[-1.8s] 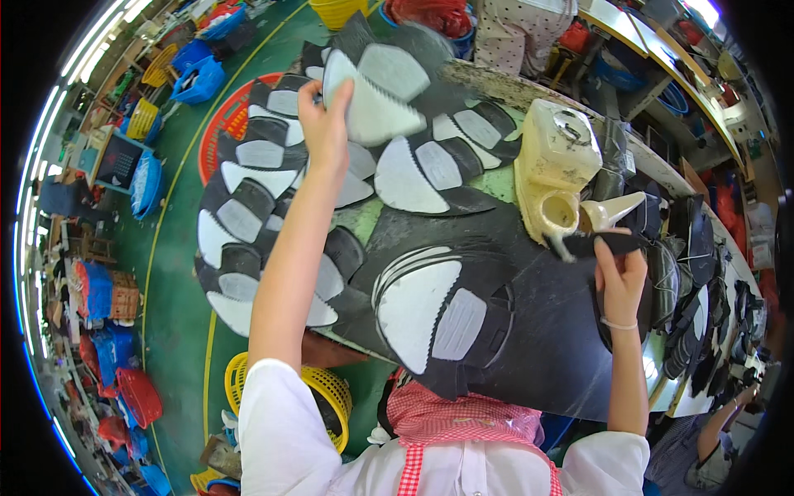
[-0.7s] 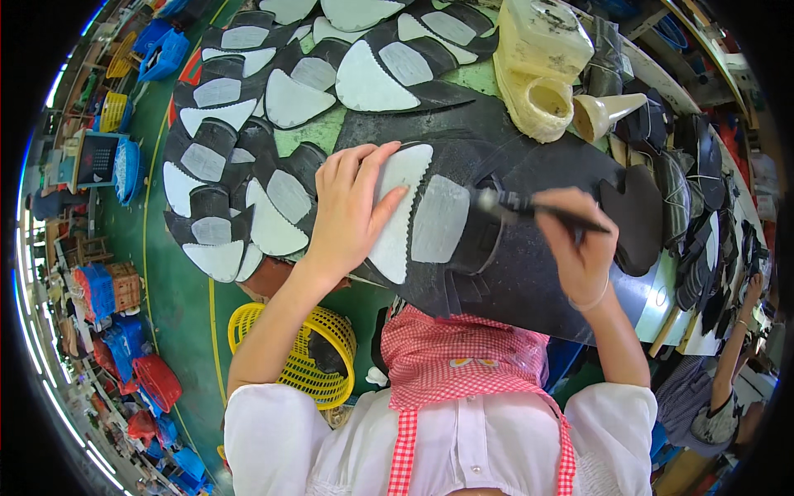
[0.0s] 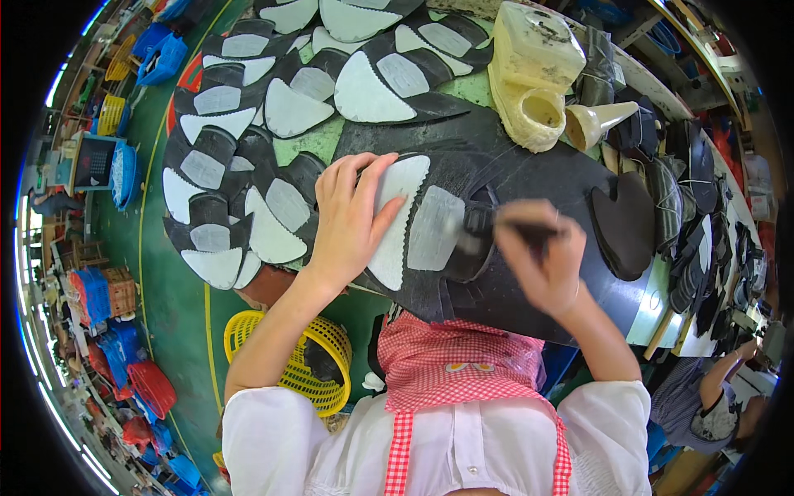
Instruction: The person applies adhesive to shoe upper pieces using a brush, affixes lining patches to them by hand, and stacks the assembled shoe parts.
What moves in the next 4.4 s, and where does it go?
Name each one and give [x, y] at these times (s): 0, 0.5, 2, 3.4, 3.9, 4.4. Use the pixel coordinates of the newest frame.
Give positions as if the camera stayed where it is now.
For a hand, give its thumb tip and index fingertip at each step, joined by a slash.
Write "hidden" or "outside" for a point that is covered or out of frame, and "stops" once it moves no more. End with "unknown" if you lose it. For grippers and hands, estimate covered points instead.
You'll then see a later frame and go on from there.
black-handled glue brush: [515, 228] [595, 134] [490, 234] [513, 215] [476, 283] [565, 120]
black shoe upper with white lining: [431, 228] [334, 52] stops
left hand: [398, 203]/[391, 158] [292, 68]/[273, 65] [394, 196]/[380, 155] [393, 198]/[385, 158] [401, 197]/[391, 162] [270, 194]/[244, 172]
right hand: [495, 234]/[496, 227] [590, 131]/[593, 125] [495, 255]/[484, 236] [510, 235]/[508, 219] [481, 282]/[475, 269] [578, 116]/[583, 115]

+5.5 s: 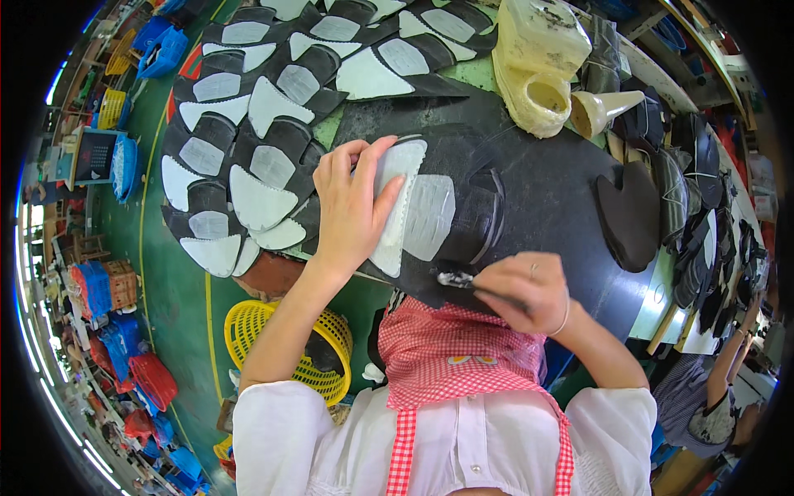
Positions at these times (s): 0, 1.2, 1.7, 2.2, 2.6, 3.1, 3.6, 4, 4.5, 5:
black-handled glue brush: [484, 290] [597, 107] [457, 238] [495, 272] [543, 134] [612, 115] [450, 300] [497, 264] [553, 201] [487, 167]
black shoe upper with white lining: [424, 216] [438, 12] stops
black shoe upper with white lining: hidden [423, 213] [423, 213] [423, 213] [424, 210] [405, 45] stops
black shoe upper with white lining: hidden hidden hidden hidden hidden [426, 209] [426, 209] [426, 209] [386, 135] [362, 88]
left hand: [400, 181]/[392, 139] [412, 26]/[397, 4] [396, 179]/[396, 140] [396, 172]/[393, 138] [395, 167]/[387, 139] [364, 79]/[358, 58] [396, 175]/[389, 141] [395, 169]/[385, 139] [336, 118]/[319, 105] [392, 192]/[379, 154]
right hand: [488, 292]/[481, 280] [591, 109]/[595, 103] [467, 247]/[452, 234] [495, 278]/[486, 272] [541, 133]/[548, 124] [610, 107]/[609, 119] [465, 288]/[455, 283] [497, 266]/[494, 252] [545, 201]/[544, 185] [504, 148]/[517, 153]

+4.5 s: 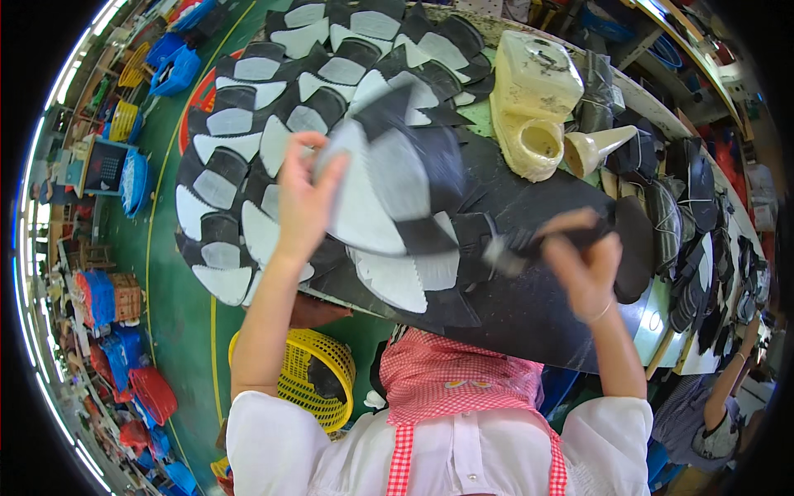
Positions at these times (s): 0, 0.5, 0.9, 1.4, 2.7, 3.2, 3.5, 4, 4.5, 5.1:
black-handled glue brush: [546, 243] [485, 210] [515, 186] [501, 269] [595, 247] [591, 150] [593, 158] [513, 228] [460, 352] [473, 322]
black shoe upper with white lining: [391, 180] [368, 133] stops
black shoe upper with white lining: [428, 270] [428, 270] [428, 270] [428, 270] [385, 128] [291, 41] stops
left hand: [344, 161]/[328, 147] [395, 234]/[384, 198] [395, 236]/[396, 196] [394, 230]/[398, 190] [326, 113]/[309, 96] [356, 162]/[344, 162] [399, 247]/[374, 201] [411, 253]/[401, 198] [410, 250]/[403, 206] [415, 238]/[405, 198]
right hand: [538, 244]/[537, 229] [501, 192]/[514, 195] [512, 186]/[517, 178] [497, 292]/[492, 282] [600, 242]/[598, 240] [590, 157]/[590, 148] [602, 152]/[600, 157] [516, 221]/[521, 220] [478, 342]/[466, 338] [487, 323]/[468, 315]

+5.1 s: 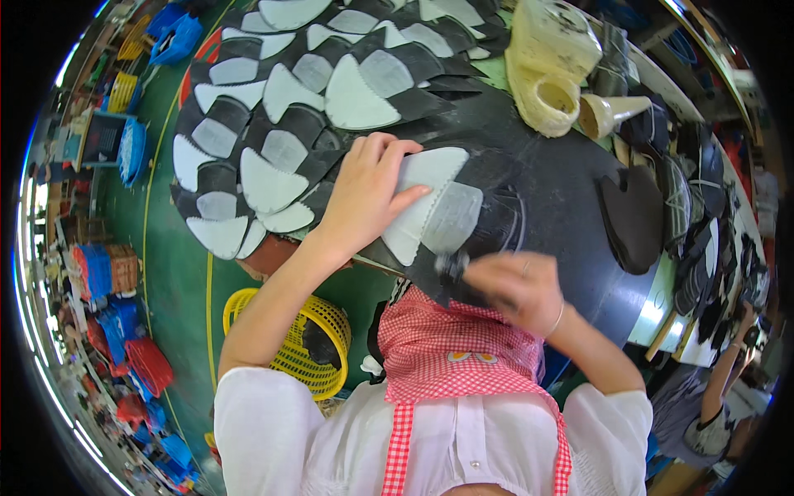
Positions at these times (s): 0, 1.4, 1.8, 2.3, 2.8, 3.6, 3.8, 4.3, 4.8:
black-handled glue brush: [481, 280] [494, 264] [526, 272] [475, 259] [600, 121] [459, 305] [531, 248] [478, 262] [587, 165]
black shoe upper with white lining: hidden [458, 236] [458, 236] [458, 236] [217, 83] [226, 79] stops
left hand: [423, 191]/[415, 149] [417, 199]/[418, 161] [419, 209]/[421, 164] [409, 162]/[411, 133] [201, 86]/[187, 77] [412, 194]/[412, 153] [410, 192]/[409, 152] [414, 189]/[412, 152] [419, 199]/[412, 173]
right hand: [495, 283]/[477, 272] [494, 270]/[488, 261] [533, 274]/[532, 262] [482, 263]/[469, 254] [600, 126]/[603, 117] [477, 293]/[465, 285] [527, 259]/[525, 245] [489, 284]/[472, 267] [587, 163]/[588, 156]

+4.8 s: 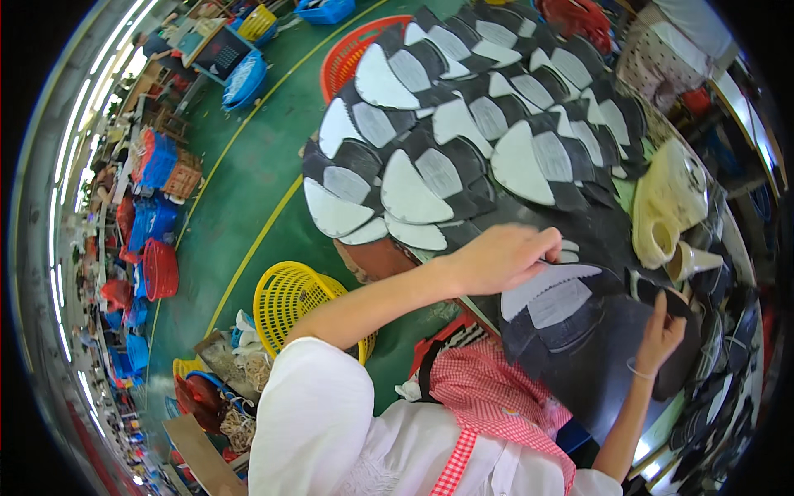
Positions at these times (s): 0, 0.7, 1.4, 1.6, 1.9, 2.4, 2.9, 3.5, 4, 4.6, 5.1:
black-handled glue brush: [660, 295] [700, 269] [614, 327] [571, 372] [540, 386] [646, 279] [682, 254] [622, 264] [570, 366] [591, 337] [645, 316]
black shoe upper with white lining: [556, 301] [362, 104] stops
black shoe upper with white lining: hidden [553, 308] [553, 308] [553, 308] [553, 308] [556, 309] [513, 28] [550, 64] stops
black shoe upper with white lining: hidden hidden hidden hidden hidden hidden [553, 299] [553, 299] [553, 299] [553, 299] [540, 150]
left hand: [535, 270]/[543, 247] [377, 139]/[361, 111] [516, 282]/[536, 241] [516, 282]/[537, 241] [519, 280]/[538, 239] [526, 284]/[536, 253] [492, 38]/[477, 28] [518, 282]/[541, 238] [522, 271]/[545, 234] [523, 270]/[543, 231] [503, 146]/[491, 125]
right hand: [661, 293]/[663, 288] [701, 265]/[699, 282] [598, 339]/[604, 329] [572, 373]/[578, 363] [549, 388]/[545, 374] [647, 276]/[651, 273] [683, 253]/[689, 246] [612, 273]/[622, 262] [575, 364]/[582, 354] [574, 343]/[576, 330] [643, 316]/[645, 306]

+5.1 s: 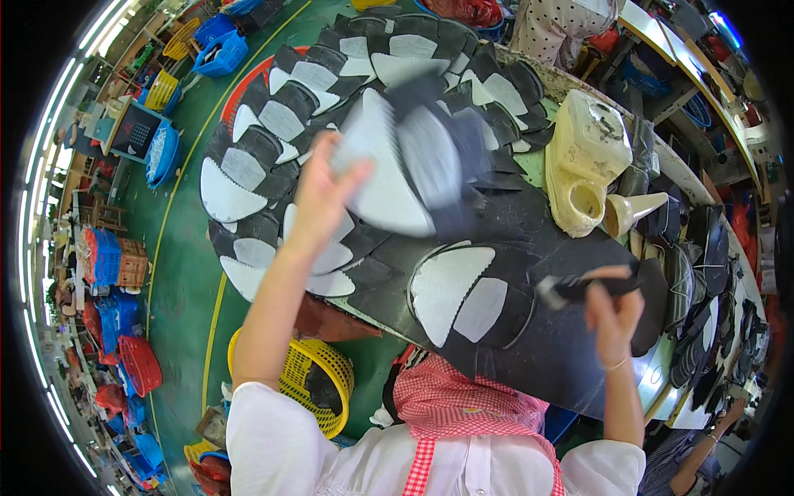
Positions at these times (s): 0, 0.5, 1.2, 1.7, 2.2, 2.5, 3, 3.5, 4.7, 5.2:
black-handled glue brush: [588, 289] [634, 234] [489, 352] [537, 333] [565, 330] [622, 210] [547, 240] [536, 351] [631, 204] [494, 344]
black shoe upper with white lining: [417, 159] [368, 100] stops
black shoe upper with white lining: [473, 306] [473, 306] [473, 306] [473, 306] [470, 297] [318, 146] [326, 154] stops
left hand: [376, 169]/[362, 149] [386, 180]/[386, 156] [442, 285]/[452, 242] [442, 281]/[447, 239] [427, 275]/[421, 242] [296, 166]/[275, 147] [438, 292]/[448, 248] [437, 286]/[448, 242] [275, 276]/[260, 261] [436, 289]/[442, 247]
right hand: [586, 290]/[585, 280] [640, 228]/[639, 234] [493, 346]/[494, 336] [530, 340]/[531, 330] [554, 337]/[556, 320] [613, 220]/[617, 209] [532, 261]/[537, 247] [536, 347]/[537, 339] [623, 208]/[623, 208] [502, 329]/[497, 323]

